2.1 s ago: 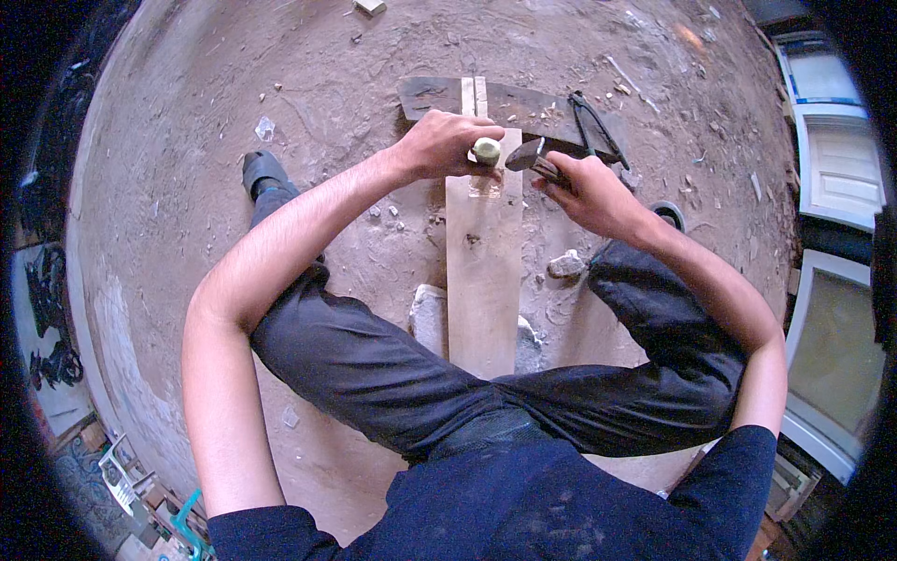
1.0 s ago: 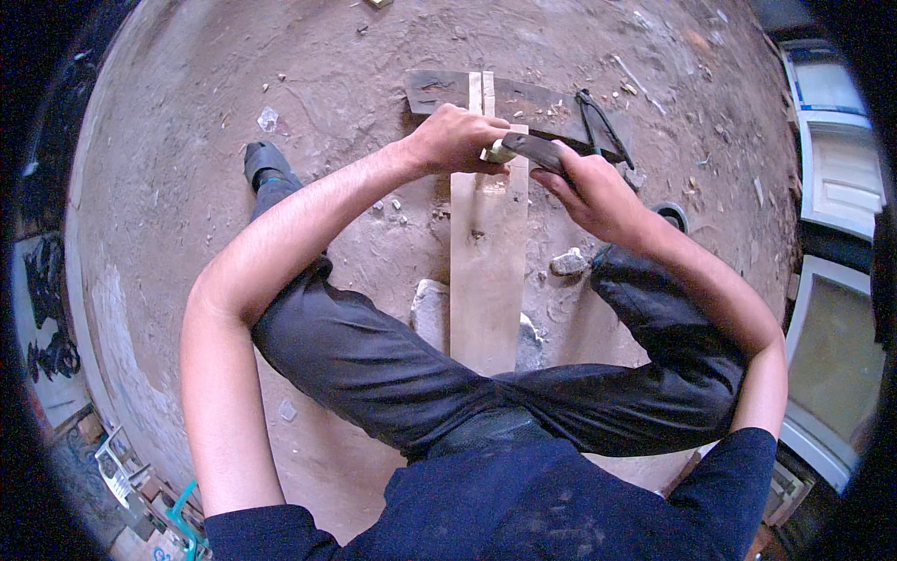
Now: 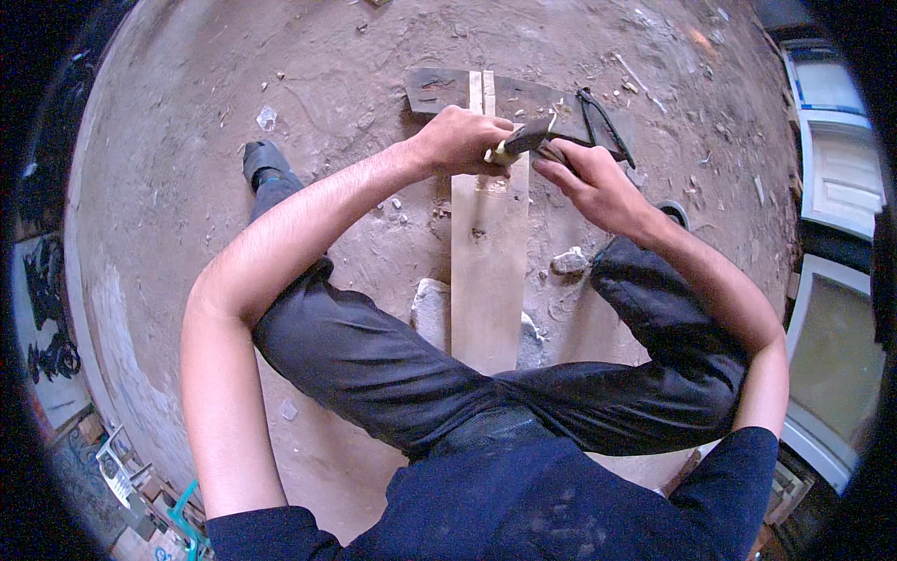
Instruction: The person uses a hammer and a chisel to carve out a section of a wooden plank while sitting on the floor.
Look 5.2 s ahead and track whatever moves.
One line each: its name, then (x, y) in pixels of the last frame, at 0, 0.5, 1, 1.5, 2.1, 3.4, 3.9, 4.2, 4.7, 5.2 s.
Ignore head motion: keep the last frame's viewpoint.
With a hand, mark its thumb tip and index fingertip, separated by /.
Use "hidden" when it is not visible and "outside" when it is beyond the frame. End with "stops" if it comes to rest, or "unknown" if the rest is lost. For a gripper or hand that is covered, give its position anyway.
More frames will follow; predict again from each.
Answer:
wooden-handled hammer: (547, 150) (563, 155) (567, 169) (544, 160) (527, 168) (577, 208) (560, 194) (553, 203) (552, 202) (564, 189)
chisel with yellow-green handle: (496, 156) (500, 156) (505, 156) (492, 157) (476, 191) (502, 294) (506, 294) (510, 292) (511, 294) (527, 282)
left hand: (503, 172)/(505, 149) (504, 174)/(512, 148) (506, 176)/(519, 147) (502, 175)/(518, 146) (509, 199)/(501, 186) (520, 313)/(520, 298) (525, 310)/(523, 297) (525, 312)/(525, 299) (527, 313)/(525, 301) (534, 299)/(539, 293)
right hand: (542, 167)/(541, 154) (551, 170)/(547, 155) (550, 175)/(539, 152) (536, 177)/(531, 164) (522, 184)/(521, 176) (550, 183)/(564, 208) (531, 180)/(547, 184) (525, 205)/(543, 205) (540, 207)/(546, 196) (544, 195)/(556, 186)

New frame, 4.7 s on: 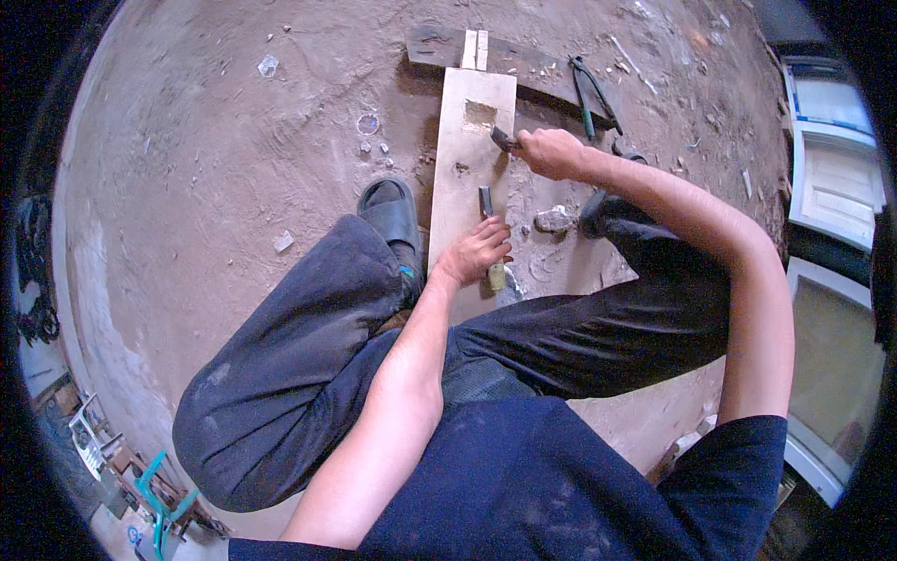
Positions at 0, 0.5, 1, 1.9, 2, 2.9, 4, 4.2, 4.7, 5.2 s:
wooden-handled hammer: (538, 151) (551, 139) (530, 111) (519, 109) (520, 110) (591, 174) (551, 176) (554, 185) (542, 211) (537, 208)
chisel with yellow-green handle: (492, 240) (509, 232) (505, 234) (512, 226) (504, 236) (496, 178) (484, 184) (484, 185) (493, 175) (513, 167)
left hand: (507, 261)/(507, 248) (515, 250)/(521, 245) (516, 253)/(516, 247) (515, 234)/(513, 230) (504, 246)/(508, 245) (487, 203)/(498, 195) (496, 199)/(501, 194) (494, 201)/(501, 196) (504, 194)/(510, 190) (530, 191)/(536, 180)
right hand: (526, 154)/(533, 146) (531, 143)/(543, 137) (509, 130)/(517, 126) (494, 135)/(497, 124) (492, 138)/(495, 128) (583, 180)/(589, 178) (540, 186)/(541, 184) (544, 194)/(548, 192) (541, 221)/(537, 196) (526, 222)/(531, 200)

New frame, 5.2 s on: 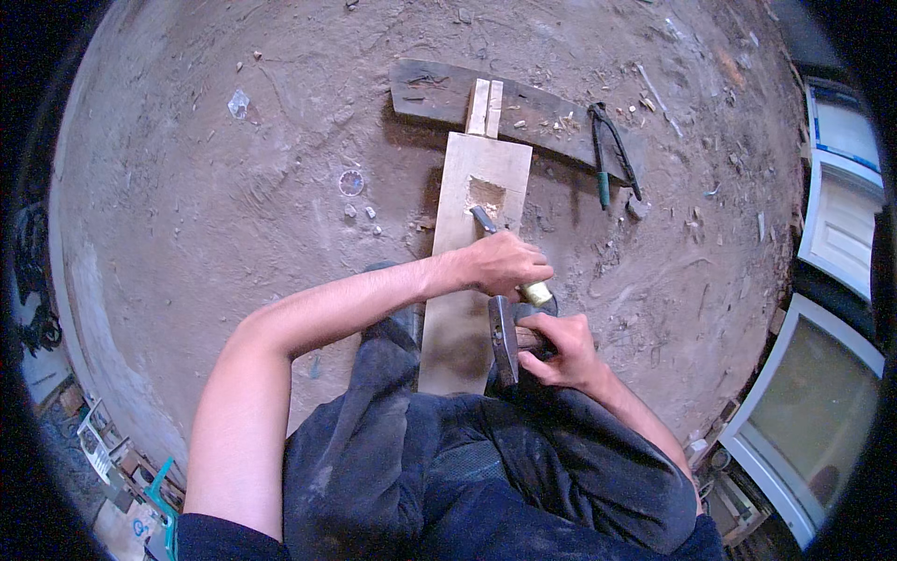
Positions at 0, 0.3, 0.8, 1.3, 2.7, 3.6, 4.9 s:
wooden-handled hammer: (530, 339) (545, 329) (607, 294) (619, 291) (612, 268) (633, 269) (602, 269)
chisel with yellow-green handle: (512, 257) (529, 235) (537, 217) (536, 220) (541, 209) (537, 208) (533, 200)
left hand: (528, 286)/(535, 275) (558, 260)/(556, 252) (559, 243)/(567, 230) (558, 238)/(556, 229) (562, 225)/(562, 216) (562, 223)/(559, 213) (557, 218)/(555, 205)
right hand: (517, 355)/(524, 331) (529, 344)/(536, 321) (578, 286)/(591, 290) (622, 256)/(617, 277) (660, 248)/(633, 256) (671, 237)/(646, 247) (636, 226)/(612, 244)

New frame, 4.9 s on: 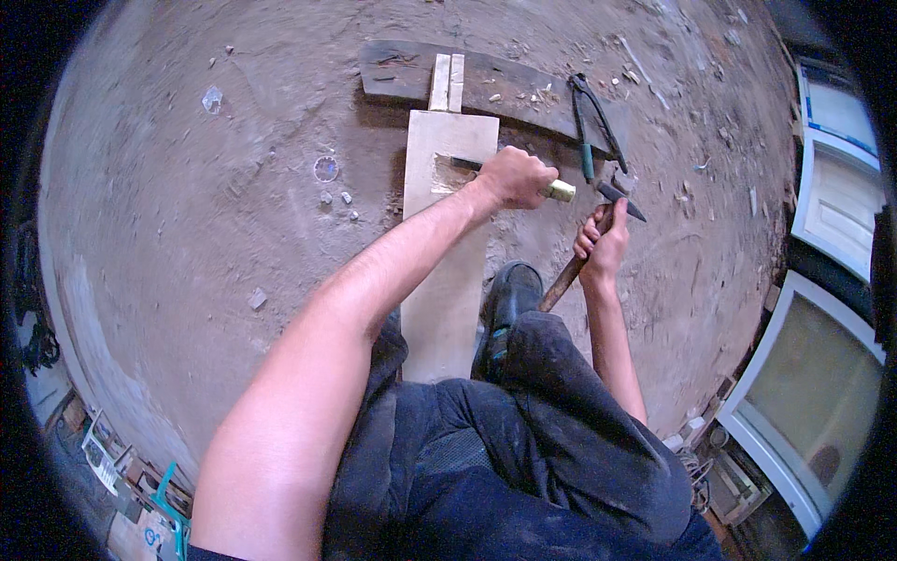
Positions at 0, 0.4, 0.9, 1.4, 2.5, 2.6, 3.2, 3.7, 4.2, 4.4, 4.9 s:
wooden-handled hammer: (587, 245) (584, 246) (588, 261) (592, 265) (619, 266) (614, 263) (597, 256) (593, 247) (595, 259) (591, 262) (558, 245)
left hand: (540, 194)/(537, 180) (539, 193)/(536, 180) (540, 194)/(540, 183) (542, 194)/(542, 187) (541, 200)/(540, 191) (542, 200)/(540, 191) (539, 198)/(536, 190) (539, 198)/(536, 190) (535, 197)/(532, 190) (533, 198)/(532, 191) (541, 175)/(538, 163)
right hand: (623, 199)/(597, 219) (613, 201)/(592, 223) (622, 215)/(598, 233) (631, 224)/(603, 236) (671, 244)/(641, 230) (669, 248)/(636, 237) (642, 214)/(612, 236) (620, 216)/(595, 230) (628, 214)/(601, 232) (624, 226)/(598, 237) (570, 210)/(556, 236)

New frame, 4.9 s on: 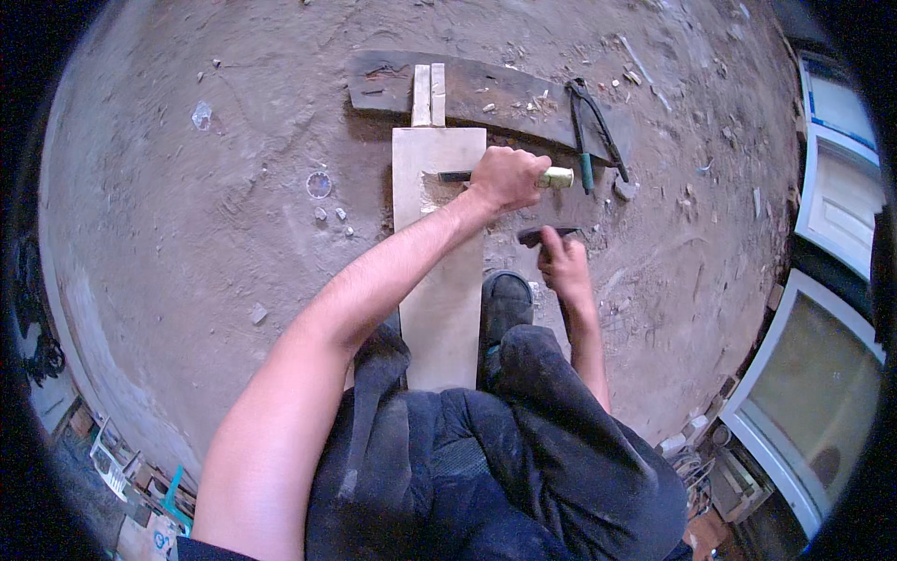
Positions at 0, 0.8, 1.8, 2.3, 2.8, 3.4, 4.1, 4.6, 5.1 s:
wooden-handled hammer: (555, 259) (608, 281) (599, 256) (593, 266) (639, 255) (620, 257) (626, 256) (591, 242) (605, 237)
right hand: (568, 224)/(554, 250) (622, 234)/(612, 247) (658, 222)/(609, 194) (649, 230)/(600, 209) (663, 228)/(651, 226) (627, 234)/(611, 237) (640, 232)/(627, 240) (608, 229)/(596, 242) (618, 217)/(605, 230)

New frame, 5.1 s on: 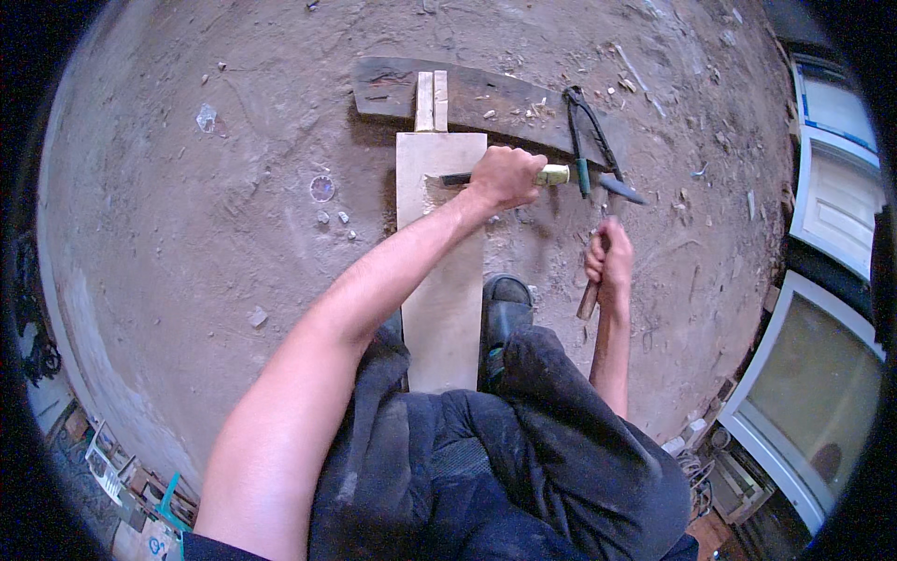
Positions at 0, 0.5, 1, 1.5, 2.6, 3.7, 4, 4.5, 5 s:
wooden-handled hammer: (604, 240) (638, 234) (593, 238) (610, 232) (611, 250) (592, 259) (606, 276) (590, 258) (619, 269)
left hand: (533, 184)/(530, 174) (534, 189)/(531, 181) (530, 186)/(528, 180) (528, 185)/(525, 178) (533, 206)/(533, 196) (529, 207)/(527, 195) (530, 207)/(528, 193) (529, 205)/(526, 194) (530, 195)/(529, 187)
right hand: (616, 220)/(604, 234) (653, 211)/(638, 218) (607, 220)/(600, 234) (612, 210)/(605, 228) (627, 232)/(611, 238) (612, 249)/(594, 261) (613, 255)/(595, 266) (606, 245)/(590, 259) (632, 248)/(612, 255)

